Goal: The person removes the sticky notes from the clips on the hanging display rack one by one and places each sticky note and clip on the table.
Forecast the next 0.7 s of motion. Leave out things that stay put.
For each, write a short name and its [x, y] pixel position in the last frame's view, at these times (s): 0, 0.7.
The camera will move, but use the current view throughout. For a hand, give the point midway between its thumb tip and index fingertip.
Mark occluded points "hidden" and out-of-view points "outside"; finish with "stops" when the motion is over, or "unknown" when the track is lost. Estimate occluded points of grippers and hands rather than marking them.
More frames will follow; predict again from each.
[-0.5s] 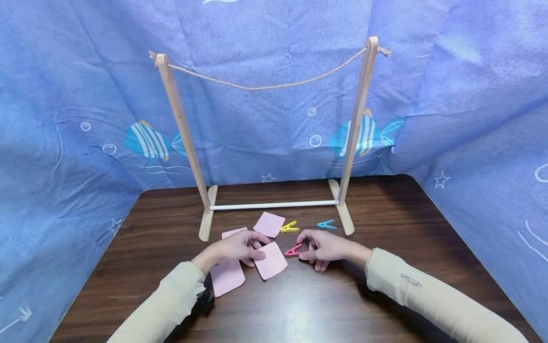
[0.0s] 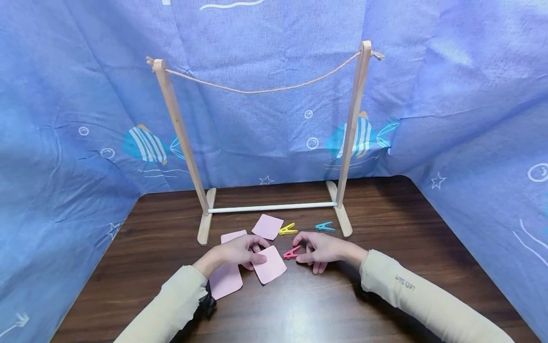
left hand: [267, 257] [262, 243]
right hand: [295, 255] [307, 244]

